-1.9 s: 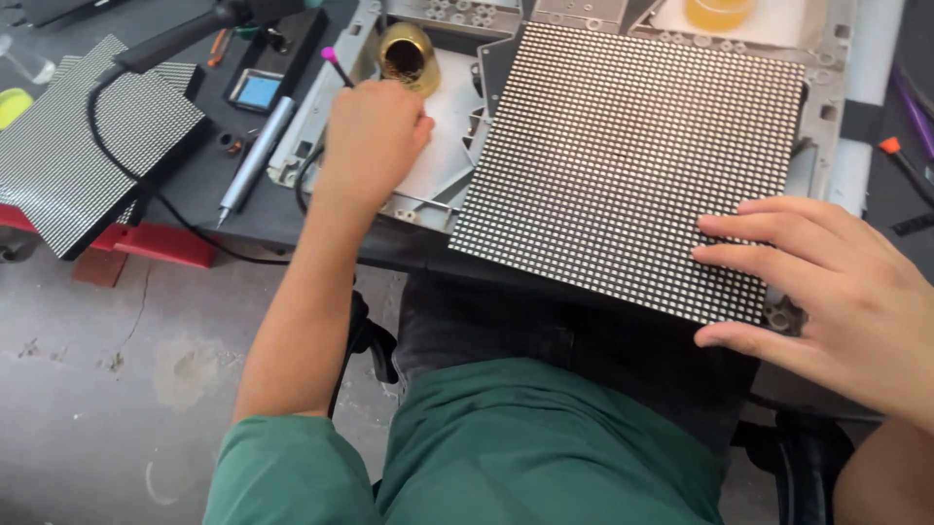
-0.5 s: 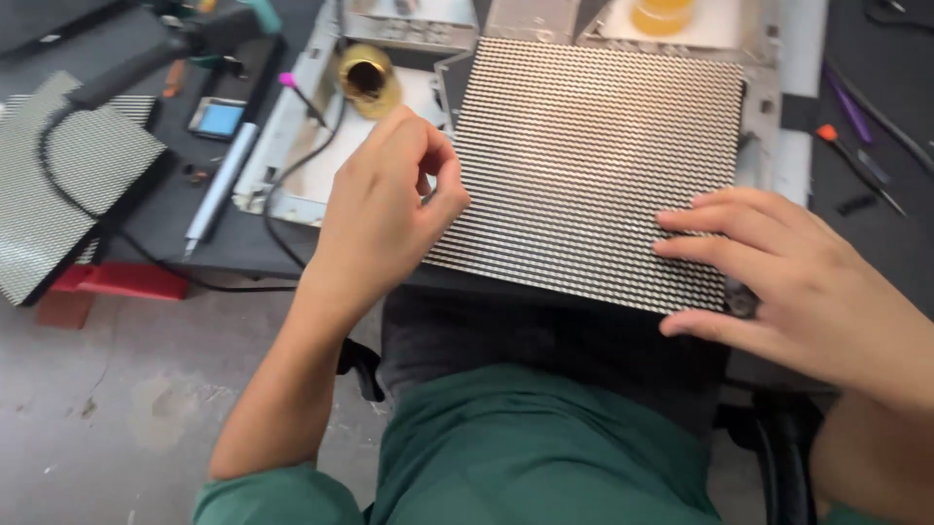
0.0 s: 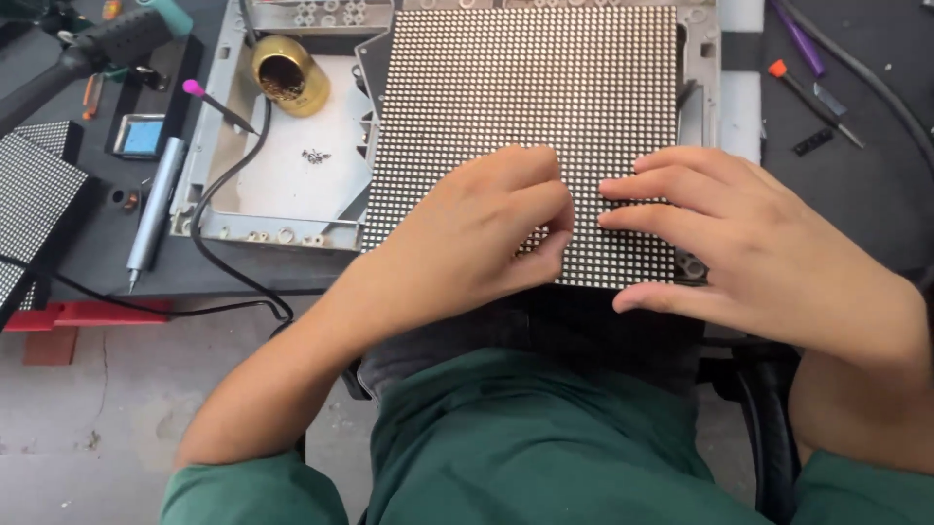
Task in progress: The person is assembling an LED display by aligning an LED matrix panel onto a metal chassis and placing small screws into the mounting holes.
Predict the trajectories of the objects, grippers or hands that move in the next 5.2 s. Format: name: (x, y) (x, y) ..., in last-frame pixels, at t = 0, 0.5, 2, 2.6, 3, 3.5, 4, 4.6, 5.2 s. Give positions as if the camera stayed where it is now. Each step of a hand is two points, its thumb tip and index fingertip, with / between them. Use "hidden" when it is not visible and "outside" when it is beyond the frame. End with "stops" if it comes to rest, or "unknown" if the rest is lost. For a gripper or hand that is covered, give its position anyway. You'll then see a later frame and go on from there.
small black screw: (563, 244) (575, 224) hidden hidden hidden hidden hidden hidden hidden
small black screw: hidden hidden hidden hidden hidden (286, 134) (261, 116) (324, 201) (343, 257)
left hand: (564, 230)/(551, 229) (569, 218)/(561, 222) (291, 149)/(294, 142) (307, 146)/(303, 156) (293, 143)/(292, 155) (280, 140)/(287, 138) (251, 123)/(276, 113) (305, 212)/(313, 207) (328, 264)/(331, 255)
right hand: (624, 310)/(610, 223) (626, 307)/(617, 219) (615, 293)/(600, 213) (615, 294)/(597, 217) (618, 289)/(599, 221) (612, 297)/(587, 226) (615, 301)/(592, 226) (614, 303)/(593, 228) (612, 296)/(599, 220)

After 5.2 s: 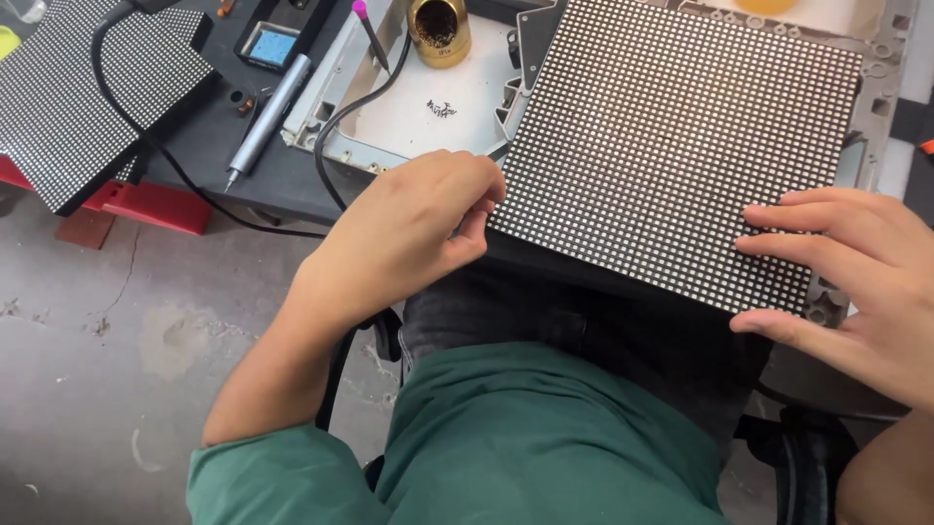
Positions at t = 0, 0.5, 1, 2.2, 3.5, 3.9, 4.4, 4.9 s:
small black screw: hidden hidden hidden hidden hidden (424, 76) (409, 52) (422, 66)
left hand: (469, 212)/(483, 203) (450, 223)/(468, 227) (432, 232)/(464, 246) (401, 83)/(430, 77) (416, 74)/(435, 73) (411, 79)/(435, 86) (401, 54)/(425, 74) (412, 72)/(441, 85)

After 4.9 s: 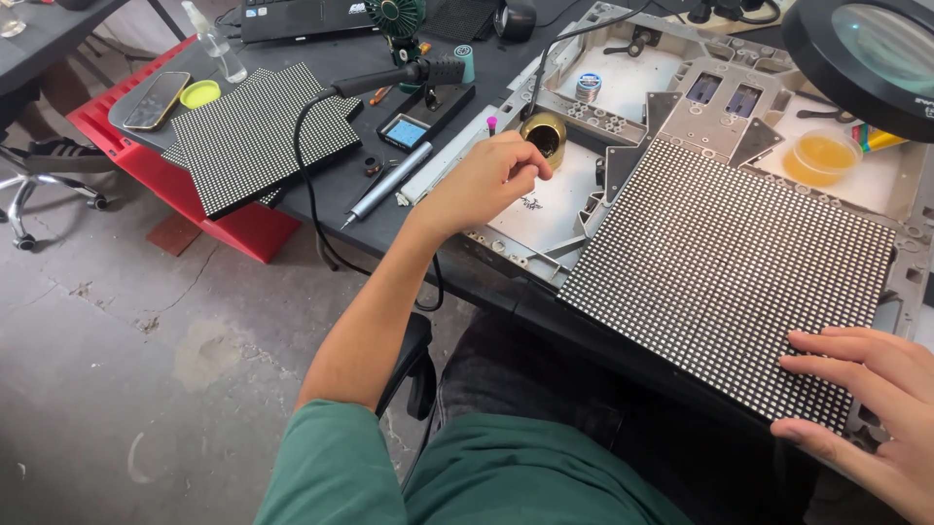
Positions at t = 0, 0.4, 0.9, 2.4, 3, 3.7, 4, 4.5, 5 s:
small black screw: (537, 168) (549, 157) (565, 168) hidden hidden hidden hidden hidden hidden
small black screw: hidden hidden hidden hidden hidden hidden hidden (537, 189) (764, 294)
left hand: (529, 170)/(547, 184) (551, 156)/(561, 162) (559, 162)/(573, 170) (791, 408)/(850, 425) (867, 459)/(876, 425) (538, 174)/(543, 175) (536, 176)/(537, 186) (530, 181)/(525, 185) (750, 291)/(767, 287)
right hand: (778, 425)/(787, 362) (778, 428)/(785, 364) (789, 430)/(800, 366) (817, 476)/(842, 398) (829, 466)/(845, 401) (803, 453)/(830, 387) (798, 445)/(820, 390) (799, 448)/(820, 392) (832, 455)/(841, 398)

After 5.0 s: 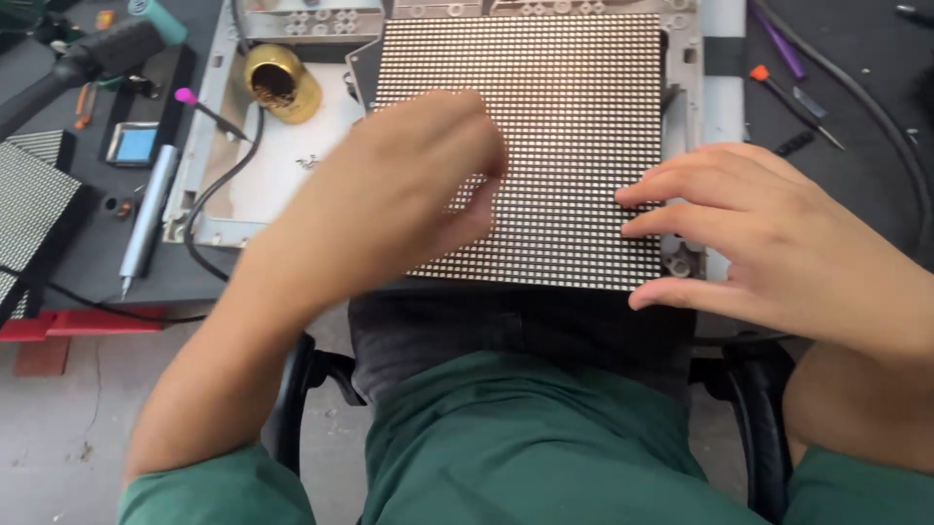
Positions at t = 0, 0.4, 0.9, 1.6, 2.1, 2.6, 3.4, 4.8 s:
left hand: (487, 182)/(489, 174) (622, 222)/(601, 227) (596, 213)/(591, 239) (567, 220)/(569, 238) (566, 217)/(578, 222) (278, 125)/(283, 140) (310, 145)/(299, 146) (607, 178)/(588, 186)
right hand: (639, 303)/(631, 239) (660, 308)/(653, 234) (654, 308)/(656, 226) (653, 304)/(656, 226) (653, 300)/(651, 232) (632, 290)/(640, 223) (632, 285)/(637, 226) (648, 308)/(648, 238)

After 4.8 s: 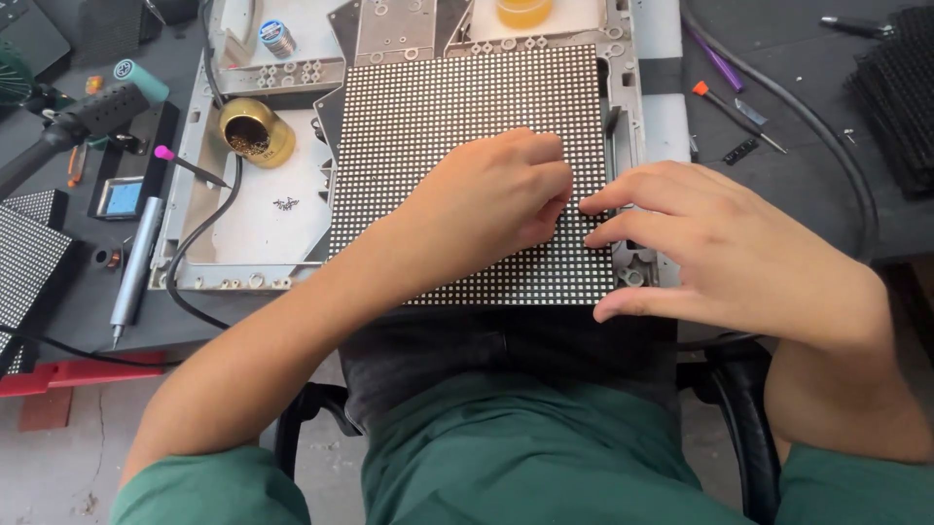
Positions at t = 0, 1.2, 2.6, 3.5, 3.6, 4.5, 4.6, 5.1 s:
left hand: (558, 198)/(542, 207) (263, 179)/(266, 187) (236, 174)/(233, 182) (549, 155)/(527, 168) (548, 155)/(527, 171) (539, 157)/(527, 178) (533, 158)/(527, 180) (380, 115)/(397, 102)
right hand: (602, 318)/(597, 252) (586, 297)/(585, 245) (585, 291)/(584, 241) (612, 307)/(600, 249) (610, 307)/(598, 249) (610, 305)/(601, 247) (607, 305)/(599, 248) (604, 295)/(598, 247)

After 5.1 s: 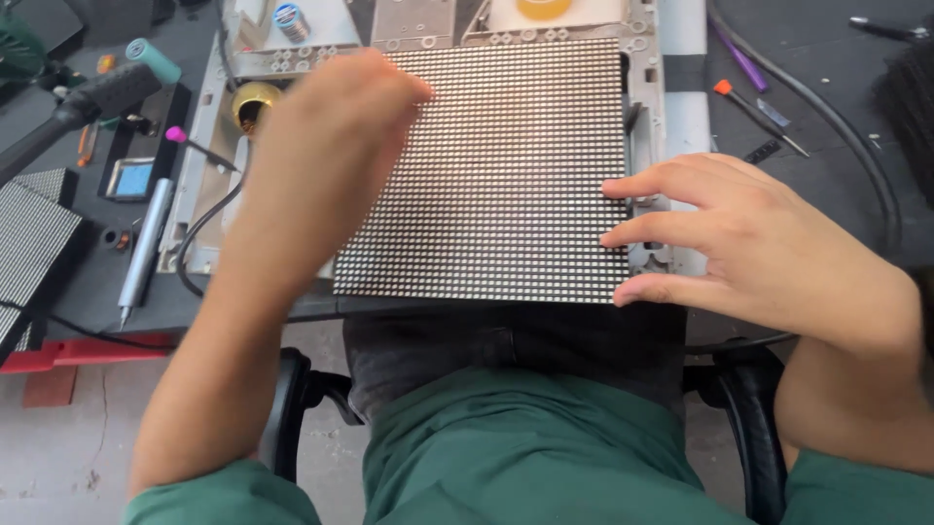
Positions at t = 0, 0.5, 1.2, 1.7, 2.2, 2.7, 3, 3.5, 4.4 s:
small black screw: hidden hidden hidden (278, 174) (278, 172) (372, 145) (548, 158) hidden hidden
left hand: (404, 110)/(421, 97) (278, 176)/(280, 189) (281, 168)/(274, 184) (266, 183)/(255, 195) (271, 177)/(260, 196) (352, 151)/(364, 153) (525, 157)/(545, 154) (608, 164)/(650, 137) (615, 165)/(640, 163)
right hand: (625, 302)/(620, 253) (615, 286)/(602, 241) (625, 283)/(616, 237) (618, 291)/(608, 248) (621, 295)/(607, 247) (628, 301)/(610, 256) (638, 316)/(624, 261) (655, 312)/(629, 256) (656, 314)/(632, 258)

